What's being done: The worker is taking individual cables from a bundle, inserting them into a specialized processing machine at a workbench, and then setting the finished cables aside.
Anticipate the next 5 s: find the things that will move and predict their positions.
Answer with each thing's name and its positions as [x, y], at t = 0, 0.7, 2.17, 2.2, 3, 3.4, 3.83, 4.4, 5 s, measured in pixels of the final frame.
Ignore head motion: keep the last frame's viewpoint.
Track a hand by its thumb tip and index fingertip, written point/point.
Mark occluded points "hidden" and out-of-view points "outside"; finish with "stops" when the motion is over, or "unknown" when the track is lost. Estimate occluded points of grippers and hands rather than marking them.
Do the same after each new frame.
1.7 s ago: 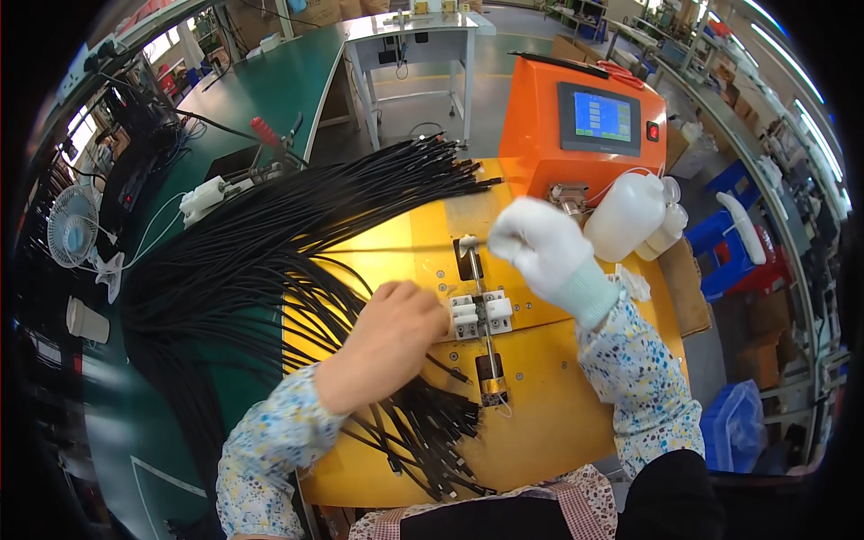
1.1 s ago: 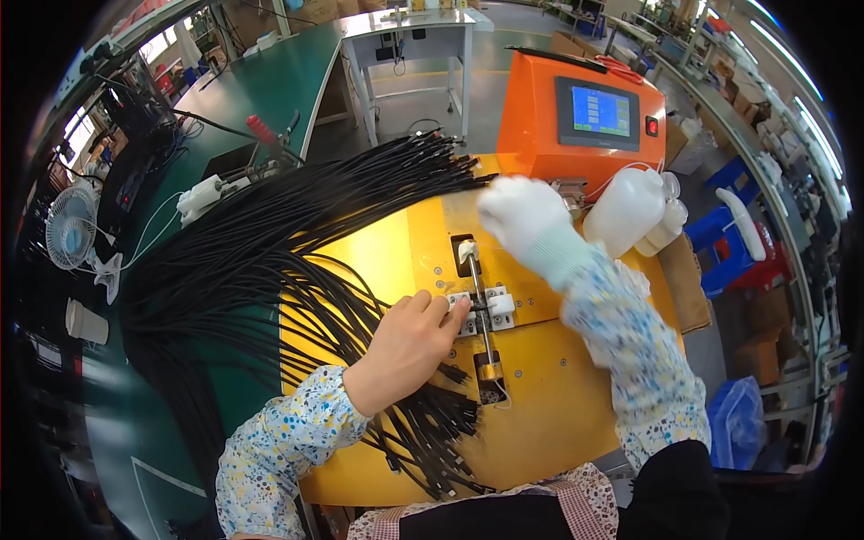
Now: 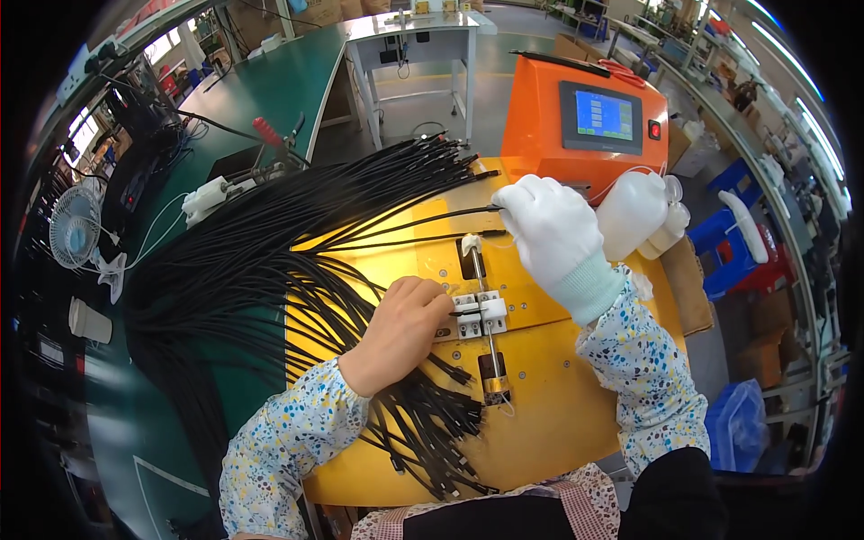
black cable: [371, 234] [358, 279] [351, 272] [351, 272] hidden hidden hidden hidden hidden
black cable: [378, 244] [378, 244] [381, 244] [382, 242] [349, 272] [350, 269] [351, 265] hidden hidden
black cable: hidden hidden hidden hidden hidden hidden [371, 223] [368, 258] [364, 271]
left hand: [443, 321]/[445, 314] [466, 334]/[471, 324] [440, 319]/[451, 301] [439, 319]/[449, 302] [438, 335]/[462, 312] [439, 335]/[469, 312] [443, 320]/[450, 303] [484, 352]/[488, 249] [468, 325]/[467, 320]
right hand: [511, 215]/[509, 207] [490, 331]/[481, 317] [523, 238]/[523, 229] [523, 236]/[525, 228] [468, 202]/[469, 198] [454, 184]/[453, 183] [485, 182]/[475, 178] [485, 296]/[474, 285] [502, 319]/[497, 308]

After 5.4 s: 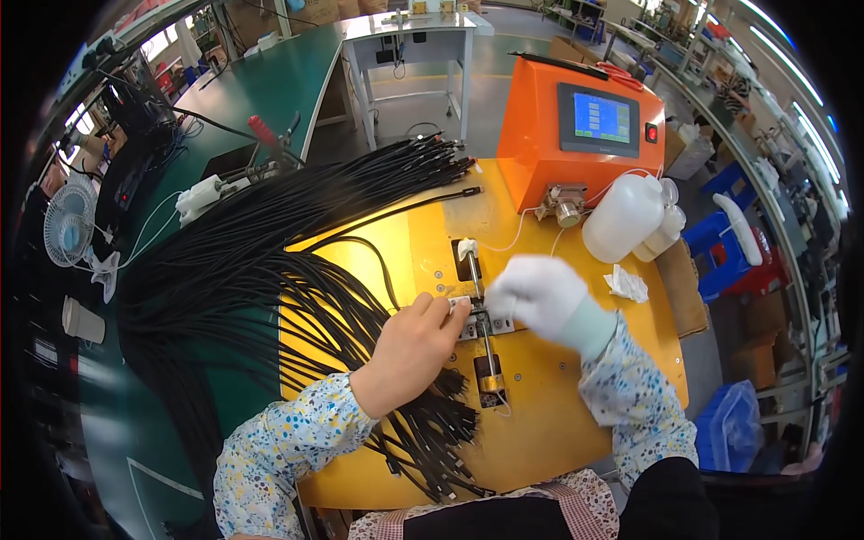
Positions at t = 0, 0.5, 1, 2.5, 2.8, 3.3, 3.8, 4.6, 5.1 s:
black cable: [375, 219] [366, 217] [368, 253] [354, 268] [345, 269] [354, 247] hidden hidden hidden
black cable: hidden hidden hidden hidden hidden [372, 219] [361, 274] [359, 278] [356, 278]
black cable: hidden hidden hidden hidden hidden hidden [384, 233] [382, 231] [380, 253]
left hand: [445, 335]/[461, 306] [441, 337]/[463, 304] [435, 320]/[443, 300] [446, 340]/[462, 308] [445, 339]/[465, 307] [438, 319]/[450, 292] [434, 316]/[454, 294] [446, 339]/[464, 309] [440, 332]/[459, 305]
right hand: [497, 301]/[497, 293] [470, 196]/[471, 194] [514, 255]/[507, 242] [449, 194]/[436, 183] [444, 199]/[444, 193] [477, 201]/[475, 193] [504, 305]/[504, 298] [480, 213]/[479, 212] [509, 264]/[499, 249]

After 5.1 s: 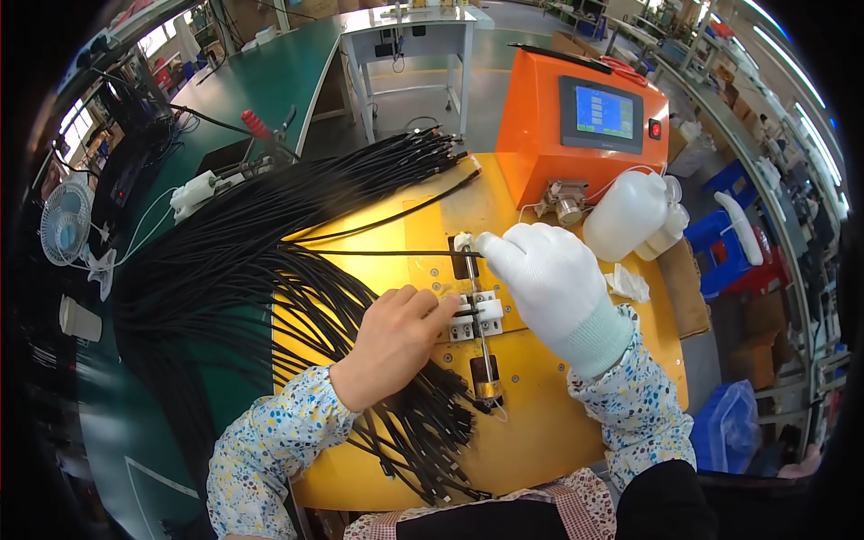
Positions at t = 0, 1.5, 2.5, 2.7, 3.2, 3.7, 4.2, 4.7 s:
black cable: [371, 252] [349, 277] [343, 275] [342, 275] hidden hidden hidden hidden
black cable: [381, 223] [381, 223] [375, 251] [376, 246] [346, 277] stops
left hand: [434, 331]/[454, 304] [440, 336]/[457, 309] [429, 321]/[431, 310] [424, 330]/[430, 319] [455, 326]/[455, 315] [435, 335]/[457, 311] [433, 337]/[457, 310] [427, 322]/[437, 305]
right hand: [504, 263]/[494, 248] [500, 278]/[504, 272] [518, 264]/[509, 247] [516, 263]/[513, 247] [491, 317]/[488, 312] [493, 308]/[492, 301] [513, 283]/[517, 275] [522, 280]/[525, 270]

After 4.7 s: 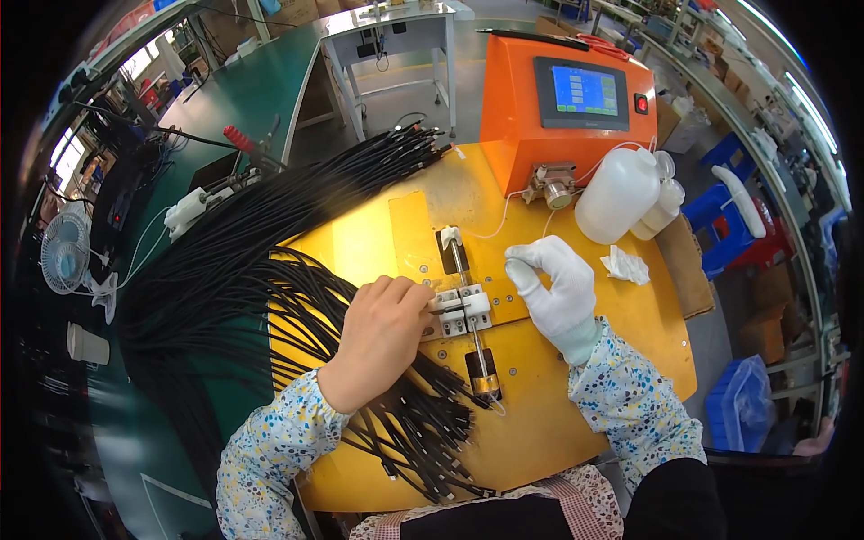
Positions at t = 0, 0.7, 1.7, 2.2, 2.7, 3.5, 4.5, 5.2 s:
bundle of black cables: [198, 278] [198, 278] [131, 356] [150, 342] [136, 324] [163, 300] [157, 303] [157, 318]
left hand: [420, 319]/[428, 301] [271, 434]/[275, 416] [258, 369]/[264, 379] [203, 487]/[188, 472] [239, 304]/[238, 274] [337, 155]/[317, 182] [322, 178]/[294, 171] [334, 295]/[294, 234]
right hand: [512, 269]/[515, 259] [334, 284]/[352, 255] [303, 410]/[301, 393] [552, 272]/[524, 259] [418, 205]/[408, 190] [387, 216]/[356, 150] [396, 209]/[373, 179] [404, 204]/[400, 189]

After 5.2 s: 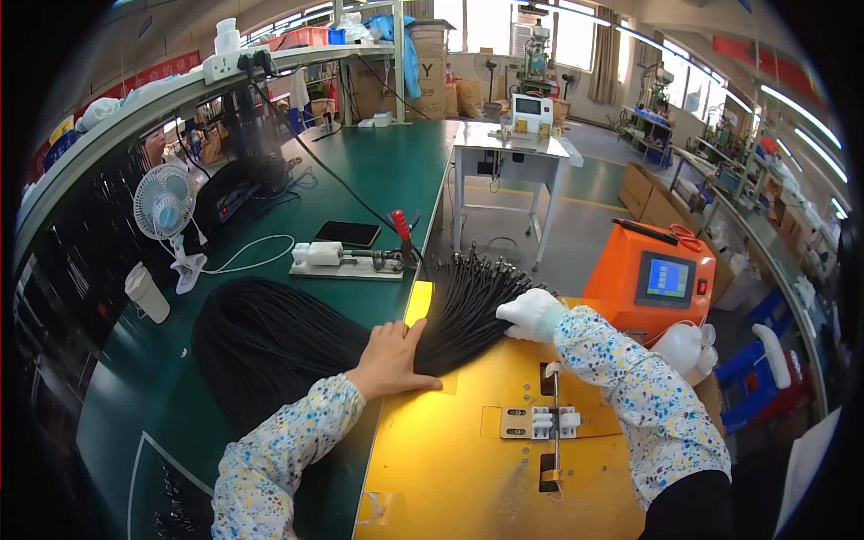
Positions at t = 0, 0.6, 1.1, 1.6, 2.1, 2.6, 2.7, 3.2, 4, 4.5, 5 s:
bundle of black cables: [263, 331] [270, 336] [271, 326] [273, 322] [275, 321] [294, 323] stops
black cable: hidden hidden hidden hidden hidden [412, 386] [415, 388] [411, 386] [409, 383] [416, 379] [377, 430]
black cable: hidden hidden hidden hidden hidden hidden hidden hidden [466, 362] [464, 367] [428, 389]
left hand: [436, 386]/[419, 324] [420, 381]/[406, 334] [424, 365]/[414, 317] [479, 370]/[459, 311] [479, 356]/[461, 297] [536, 421]/[533, 418] [538, 421]/[537, 420] [516, 433]/[535, 417] [509, 435]/[533, 417] [507, 428]/[516, 421] [533, 430]/[533, 424]
right hand: [512, 332]/[511, 320] [442, 321]/[451, 306] [515, 338]/[471, 310] [568, 324]/[565, 321] [561, 333]/[561, 331] [565, 422]/[562, 417] [567, 424]/[562, 419] [573, 401]/[574, 396] [570, 379]/[571, 368] [580, 387]/[583, 379] [557, 430]/[560, 425]

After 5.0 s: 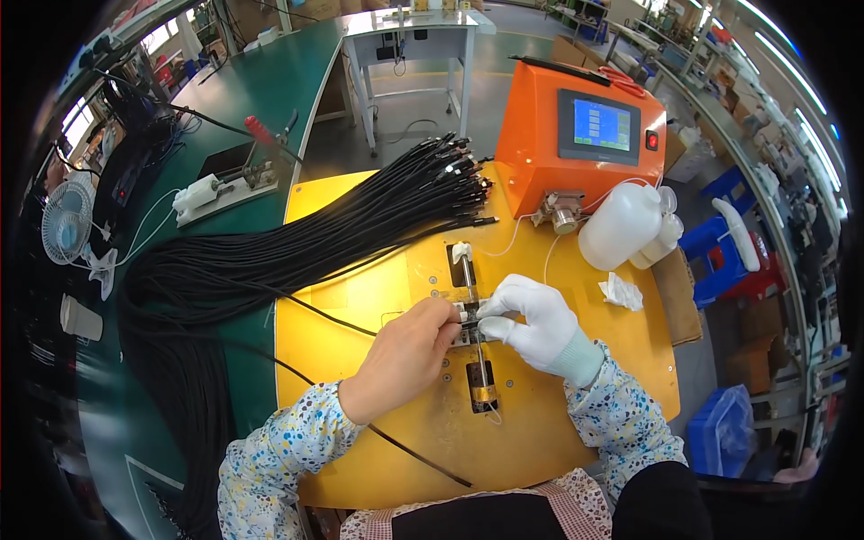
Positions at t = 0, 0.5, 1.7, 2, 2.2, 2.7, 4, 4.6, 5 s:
black cable: hidden hidden [340, 284] [301, 333] [298, 340] [309, 340] [301, 346] stops
black cable: hidden hidden hidden hidden hidden hidden [358, 262] [351, 283] [358, 278]
left hand: [454, 333]/[453, 324] [439, 340]/[449, 317] [425, 330]/[433, 321] [440, 354]/[462, 329] [433, 345]/[460, 320] [435, 343]/[459, 319] [427, 352]/[446, 319] [458, 328]/[456, 325] [451, 333]/[460, 314]
right hand: [486, 329]/[489, 322] [493, 310]/[490, 301] [533, 283]/[539, 270] [488, 322]/[488, 312] [496, 320]/[491, 307] [673, 522]/[620, 503] [471, 226]/[473, 228] [484, 321]/[486, 316] [486, 321]/[489, 314]

